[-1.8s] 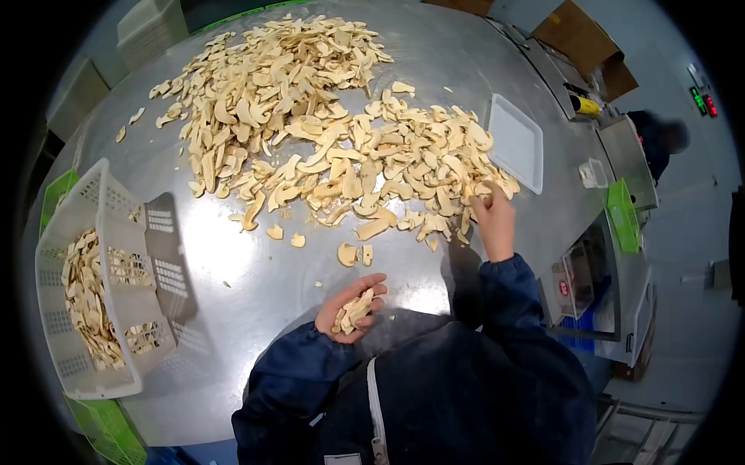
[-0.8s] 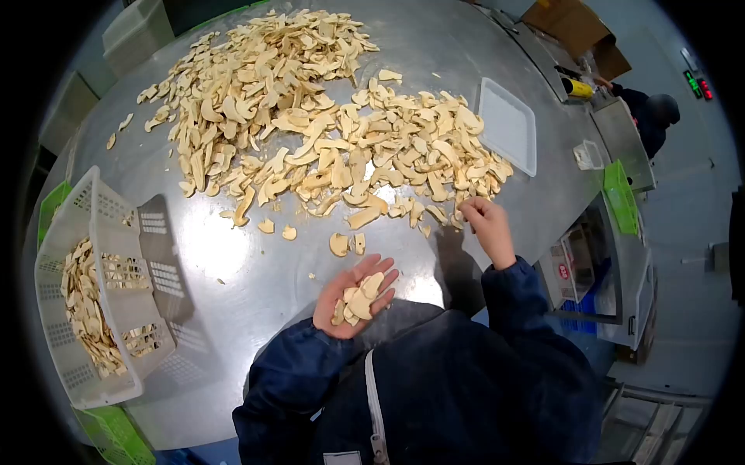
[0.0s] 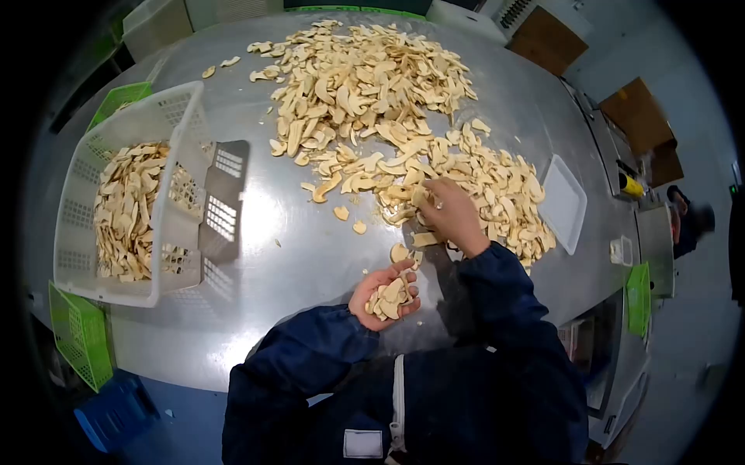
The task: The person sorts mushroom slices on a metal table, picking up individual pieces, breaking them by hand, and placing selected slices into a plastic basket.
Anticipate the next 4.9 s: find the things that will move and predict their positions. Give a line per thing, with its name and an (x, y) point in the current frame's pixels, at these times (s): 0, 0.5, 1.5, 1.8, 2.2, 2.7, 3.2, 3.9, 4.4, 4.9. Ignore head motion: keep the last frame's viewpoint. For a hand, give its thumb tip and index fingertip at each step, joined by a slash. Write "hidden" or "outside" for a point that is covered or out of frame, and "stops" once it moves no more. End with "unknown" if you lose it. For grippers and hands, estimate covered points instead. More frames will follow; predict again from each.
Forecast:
handful of mushroom slices: (389, 299) (382, 295) (368, 273) (375, 283) (379, 282) (378, 284) (375, 277) (378, 282) (382, 294) (376, 283)
small curved mushroom slice: hidden hidden (407, 234) (389, 257) (387, 257) (386, 255) hidden hidden hidden hidden
left hand: (393, 273)/(410, 260) (386, 270)/(407, 258) (369, 246)/(382, 229) (389, 260)/(397, 244) (390, 263)/(394, 250) (387, 262)/(391, 249) (362, 240)/(394, 237) (381, 253)/(401, 243) (393, 271)/(399, 259) (374, 259)/(384, 245)
right hand: (424, 204)/(429, 190) (436, 190)/(440, 178) (419, 237)/(417, 241) (401, 261)/(401, 268) (398, 264)/(400, 266) (401, 262)/(398, 264) (422, 257)/(412, 245) (402, 275)/(400, 261) (411, 272)/(411, 268) (466, 204)/(461, 190)

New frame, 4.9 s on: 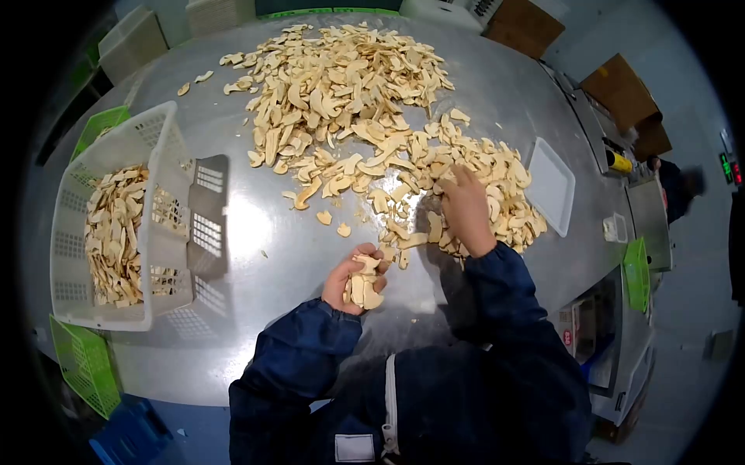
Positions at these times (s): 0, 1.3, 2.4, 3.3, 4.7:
left hand: (360, 261)/(369, 246) (345, 246)/(362, 234) (343, 246)/(363, 236) (348, 249)/(364, 243) (341, 246)/(362, 228)
right hand: (450, 196)/(443, 182) (368, 198)/(368, 188) (331, 196)/(338, 186) (400, 164)/(400, 158) (398, 246)/(397, 243)

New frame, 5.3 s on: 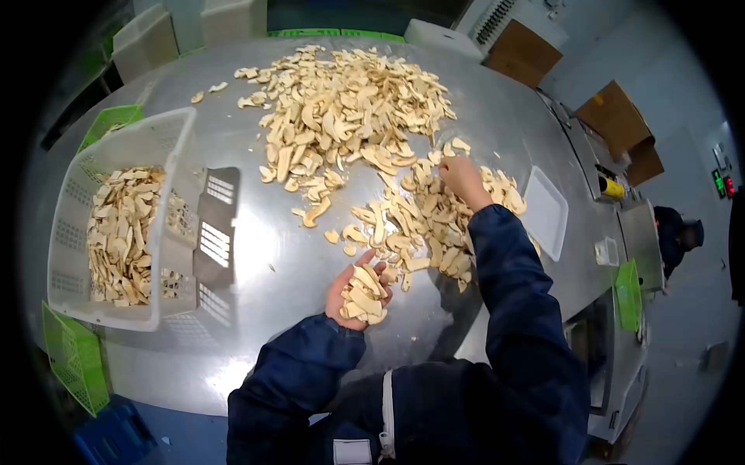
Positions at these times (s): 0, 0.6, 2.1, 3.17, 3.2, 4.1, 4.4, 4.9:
right hand: (440, 170)/(442, 173) (399, 213)/(397, 219) (375, 163)/(374, 155) (406, 159)/(409, 154) (407, 157)/(409, 151) (405, 228)/(405, 219) (405, 236)/(412, 232) (400, 255)/(402, 252)

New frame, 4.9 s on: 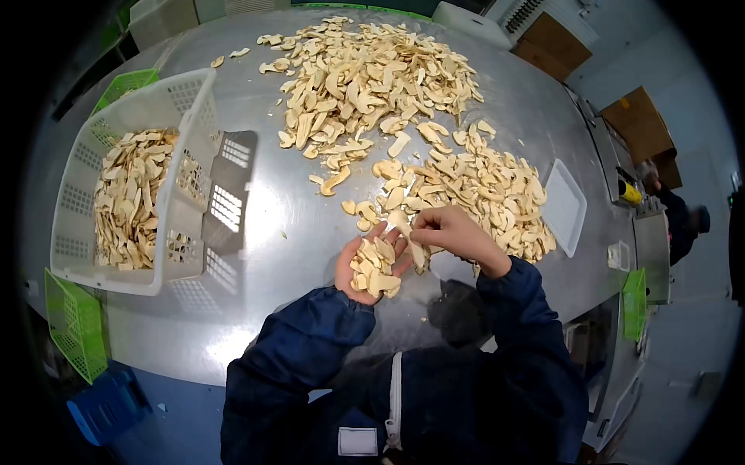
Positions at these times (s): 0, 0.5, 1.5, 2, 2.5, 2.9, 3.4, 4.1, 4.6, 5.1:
handful of mushroom slices: (375, 269) (377, 270) (375, 270) (376, 271) (381, 275) (382, 275) (379, 274) (381, 273) (377, 272) (294, 234)
long mushroom slice: (402, 223) (386, 249) hidden hidden hidden hidden hidden hidden hidden hidden
left hand: (360, 236)/(384, 223) (359, 237)/(387, 225) (357, 237)/(386, 225) (361, 237)/(392, 224) (365, 237)/(398, 226) (365, 236)/(403, 229) (366, 234)/(401, 226) (368, 235)/(402, 227) (365, 234)/(399, 226) (281, 209)/(308, 177)
right hand: (419, 231)/(421, 229) (431, 218)/(434, 213) (410, 191)/(410, 185) (415, 230)/(409, 213) (507, 240)/(507, 226) (461, 207)/(462, 195) (533, 322)/(507, 286) (605, 372)/(583, 390) (478, 136)/(487, 138) (485, 151)/(491, 153)

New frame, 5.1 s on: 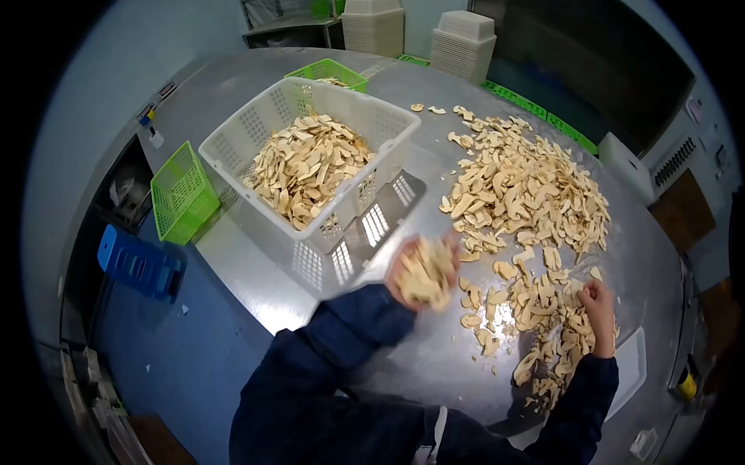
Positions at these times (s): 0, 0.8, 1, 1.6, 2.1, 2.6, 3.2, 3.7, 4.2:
broad mushroom slice: hidden (511, 340) (505, 341) (504, 349) (506, 351) (516, 371) (560, 368) (547, 354) (562, 361)
slender mushroom slice: hidden hidden hidden hidden hidden hidden hidden (515, 328) (544, 346)
left hand: (428, 252)/(454, 243) (501, 345)/(508, 330) (497, 346)/(503, 338) (495, 354)/(502, 346) (496, 358)/(496, 358) (466, 325)/(471, 303) (534, 326)/(532, 310) (512, 325)/(510, 322) (533, 351)/(537, 338)
right hand: (582, 292)/(586, 295) (518, 344)/(514, 347) (520, 351)/(514, 351) (511, 356)/(509, 360) (505, 358)/(508, 360) (511, 381)/(505, 362) (552, 373)/(558, 353) (542, 356)/(542, 340) (553, 356)/(554, 352)

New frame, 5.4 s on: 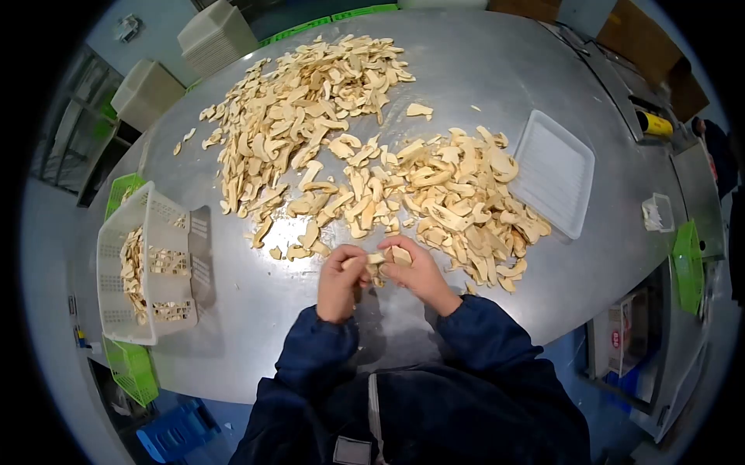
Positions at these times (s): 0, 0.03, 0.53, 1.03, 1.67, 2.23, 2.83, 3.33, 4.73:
broad mushroom slice: (400, 255) (400, 254) (387, 280) (410, 244) (413, 246) (409, 250) (422, 237) (423, 239) (416, 244)
slender mushroom slice: (375, 258) (370, 262) (407, 303) (413, 273) (412, 277) (411, 280) (420, 266) hidden (416, 274)
small mushroom slice: hidden hidden hidden hidden (383, 249) (390, 267) (412, 258) hidden hidden
curved mushroom slice: hidden hidden hidden hidden hidden hidden (359, 205) (393, 254) (404, 270)
left hand: (365, 258)/(366, 258) (372, 260)/(372, 260) (350, 221)/(348, 202) (363, 190)/(357, 171) (382, 258)/(383, 250) (388, 276)/(391, 239) (356, 214)/(355, 210) (386, 260)/(385, 261) (301, 256)/(289, 239)
right hand: (387, 260)/(384, 247) (385, 263)/(382, 250) (382, 289)/(366, 278) (398, 250)/(385, 242) (397, 248)/(393, 242) (395, 252)/(391, 255) (410, 243)/(398, 239) (406, 243)/(405, 245) (403, 257)/(395, 254)

